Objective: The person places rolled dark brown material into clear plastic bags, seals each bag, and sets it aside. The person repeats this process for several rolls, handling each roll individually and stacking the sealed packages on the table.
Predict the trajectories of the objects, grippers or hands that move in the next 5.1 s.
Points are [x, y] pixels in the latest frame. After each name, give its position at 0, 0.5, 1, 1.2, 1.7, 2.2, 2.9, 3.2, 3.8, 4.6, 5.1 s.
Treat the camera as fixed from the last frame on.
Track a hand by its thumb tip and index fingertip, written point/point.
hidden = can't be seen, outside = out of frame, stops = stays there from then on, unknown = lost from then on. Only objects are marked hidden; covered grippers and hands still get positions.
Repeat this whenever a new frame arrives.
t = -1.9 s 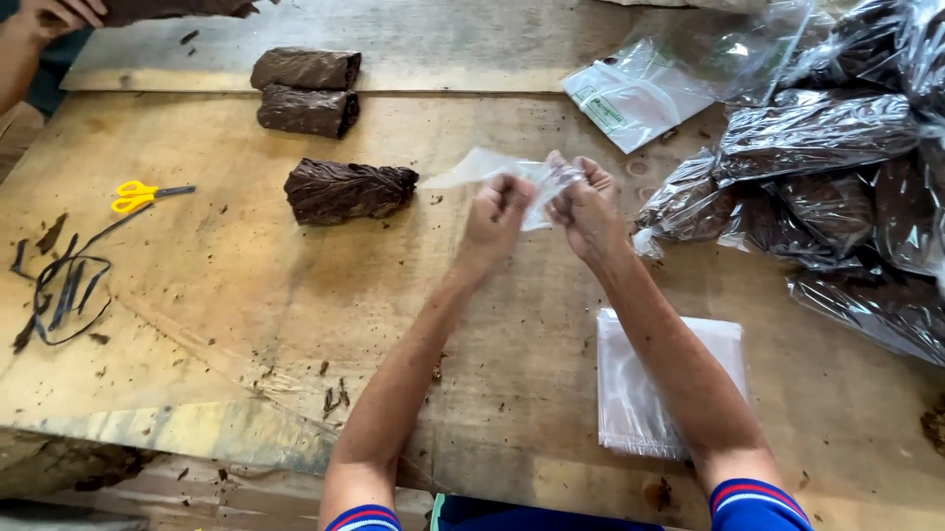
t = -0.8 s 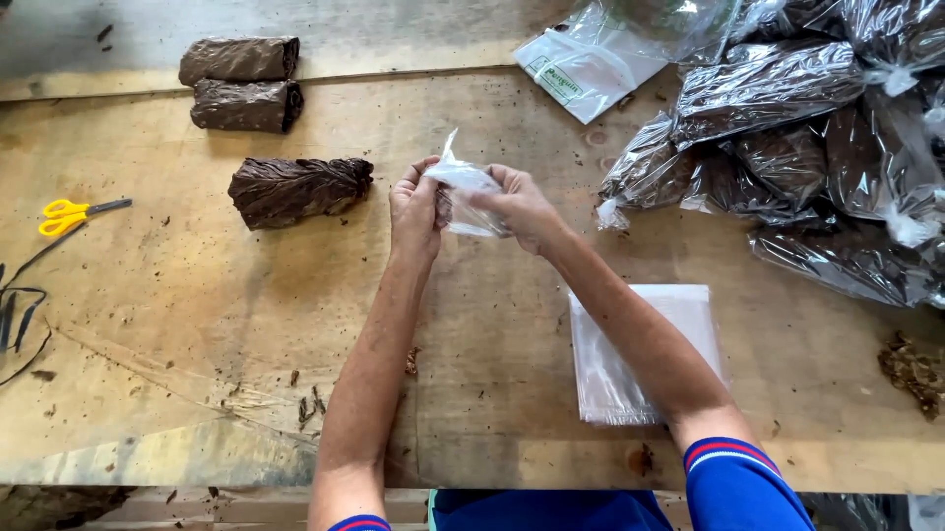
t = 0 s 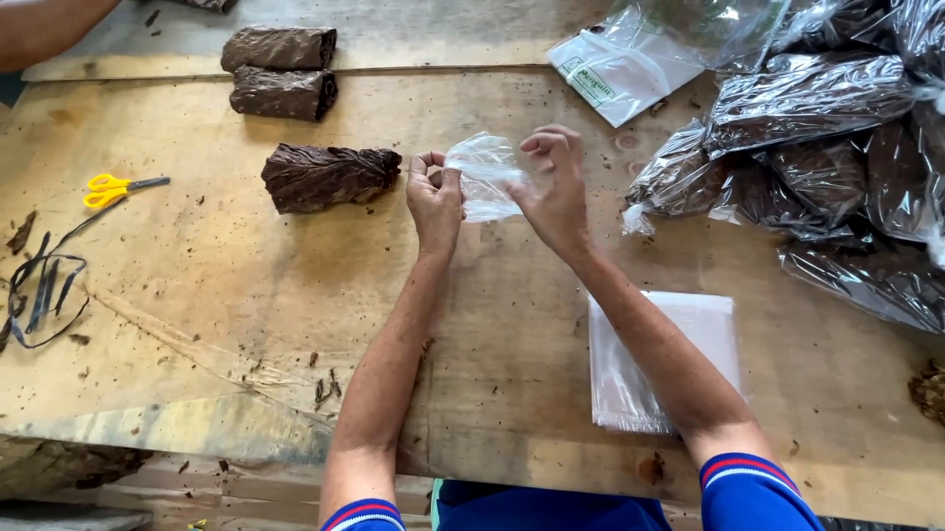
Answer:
clear plastic bag: [484, 176] [509, 150] [556, 145] [582, 163] [539, 172] [478, 188] [536, 137] [539, 145] [552, 141] stops
dark brown leaf roll: [329, 177] [329, 177] [329, 177] [329, 177] [329, 177] [329, 177] [335, 172] [380, 203] [441, 190] [481, 206] [444, 235]
left hand: [454, 160]/[448, 161] [546, 191]/[539, 175] [572, 221]/[563, 211] [597, 257]/[589, 248] [549, 202]/[544, 193] [495, 170]/[487, 164] [321, 196]/[348, 148] [364, 220]/[379, 174] [422, 185]/[422, 200] [467, 225]/[429, 140] [397, 223]/[393, 171]
right hand: [506, 174]/[527, 151] [532, 171]/[520, 176] [592, 115]/[560, 102] [637, 106]/[610, 65] [545, 165]/[520, 151] [504, 205]/[493, 199] [557, 160]/[553, 108] [550, 178]/[544, 142] [461, 184]/[492, 120] [502, 142]/[498, 150] [474, 180]/[474, 180]

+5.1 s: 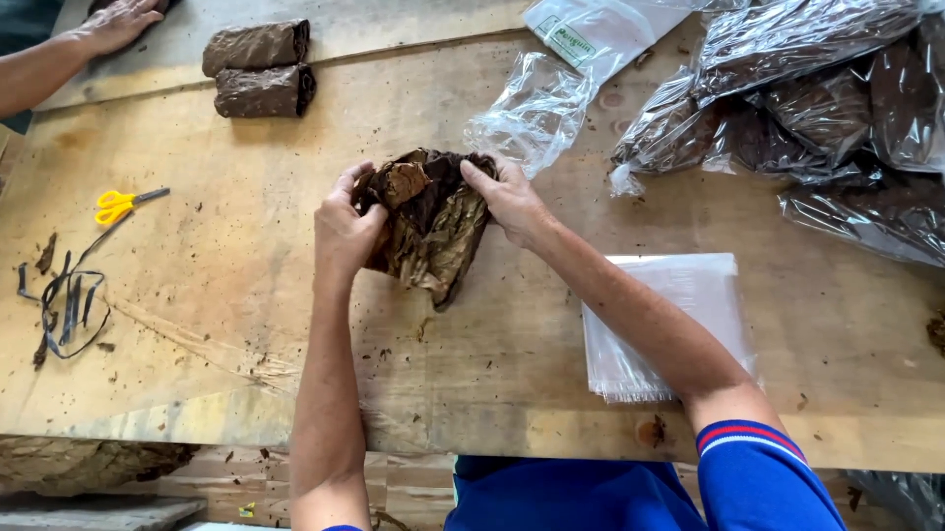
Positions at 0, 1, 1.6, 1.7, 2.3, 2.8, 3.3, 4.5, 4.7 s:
clear plastic bag: [532, 115] [532, 115] [532, 115] [532, 115] [532, 115] [532, 115] [539, 111] [489, 117] [464, 97]
dark brown leaf roll: [428, 221] [410, 239] [402, 247] [401, 250] [371, 173] [395, 188] [432, 208] [462, 240] [453, 208]
left hand: [381, 214]/[372, 161] [389, 215]/[424, 191] [406, 212]/[424, 190] [402, 210]/[425, 188] [269, 172]/[288, 144] [420, 196]/[413, 161] [466, 214]/[449, 184] [469, 191]/[473, 174] [433, 176]/[446, 171]
right hand: [454, 161]/[455, 161] [452, 217]/[450, 215] [412, 219]/[407, 217] [419, 231]/[402, 225] [411, 179]/[409, 156] [428, 175]/[420, 164] [498, 120]/[484, 114] [442, 198]/[432, 187] [457, 185]/[453, 179]

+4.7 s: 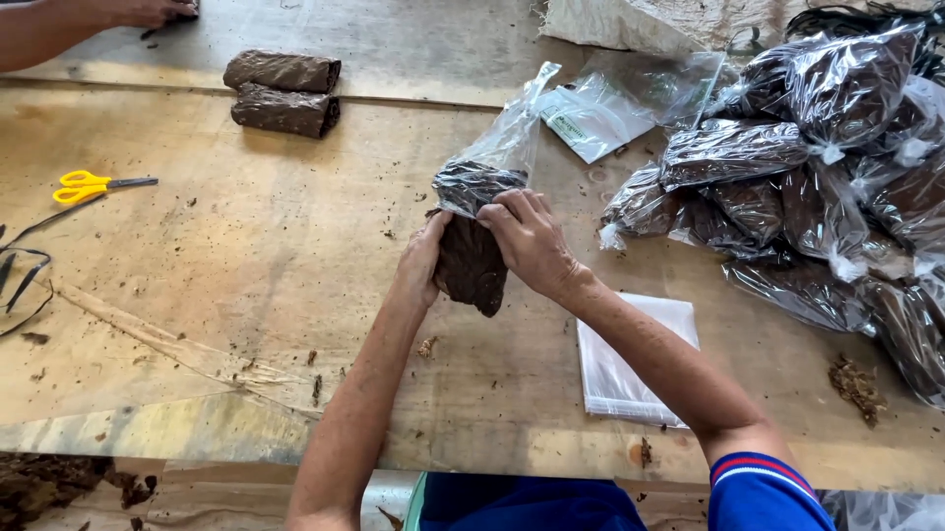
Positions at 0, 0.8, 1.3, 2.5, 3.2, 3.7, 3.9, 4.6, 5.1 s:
clear plastic bag: [495, 152] [486, 182] [471, 203] [453, 197] [453, 194] [483, 179] [497, 176] [479, 191] [500, 222]
dark brown leaf roll: [474, 239] [488, 234] [481, 238] [457, 186] [461, 190] [492, 169] [507, 169] [490, 194] [508, 230]
left hand: [453, 212]/[458, 212] [465, 213]/[471, 222] [491, 238]/[482, 238] [461, 223]/[457, 224] [457, 209]/[437, 195] [472, 199]/[460, 184] [479, 179]/[467, 176] [451, 186]/[426, 157] [486, 212]/[470, 175]
right hand: [483, 220]/[479, 214] [523, 256]/[522, 245] [512, 284]/[529, 265] [490, 306]/[489, 292] [484, 186]/[478, 198] [533, 151]/[526, 141] [540, 157]/[543, 135] [563, 165]/[559, 171] [541, 210]/[522, 164]

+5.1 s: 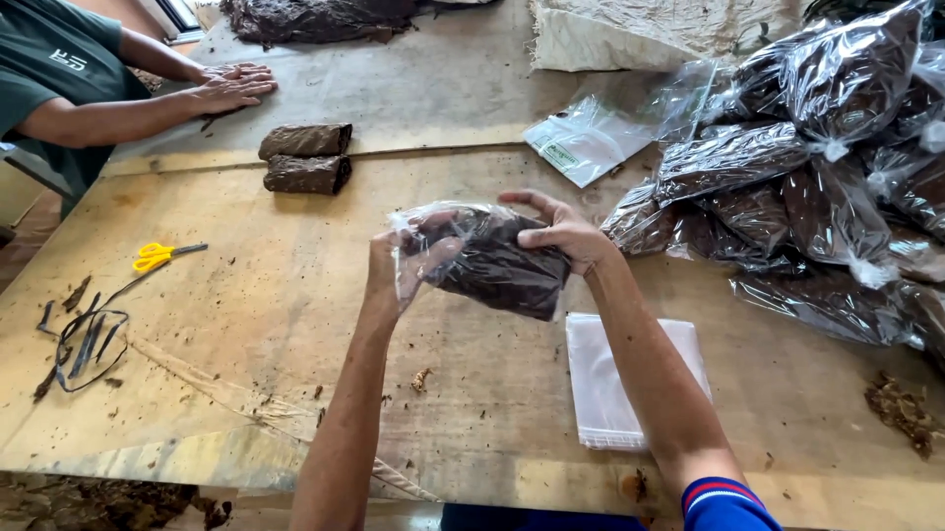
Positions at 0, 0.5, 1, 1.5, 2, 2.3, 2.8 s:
clear plastic bag: [480, 258] [472, 235] [475, 264] [464, 281] [458, 308] [439, 312] [426, 322]
dark brown leaf roll: [492, 264] [489, 255] [473, 288] [461, 297] [452, 318] [433, 319] [418, 329]
left hand: [465, 250]/[449, 217] [309, 183]/[303, 150] [462, 187]/[460, 186] [458, 232]/[460, 216] [470, 264]/[478, 246] [457, 263]/[458, 255] [455, 262]/[463, 252]
right hand: [521, 243]/[504, 200] [514, 245]/[507, 219] [501, 282]/[484, 227] [530, 248]/[495, 179] [502, 315]/[491, 271] [501, 293]/[508, 278] [472, 316]/[476, 287]

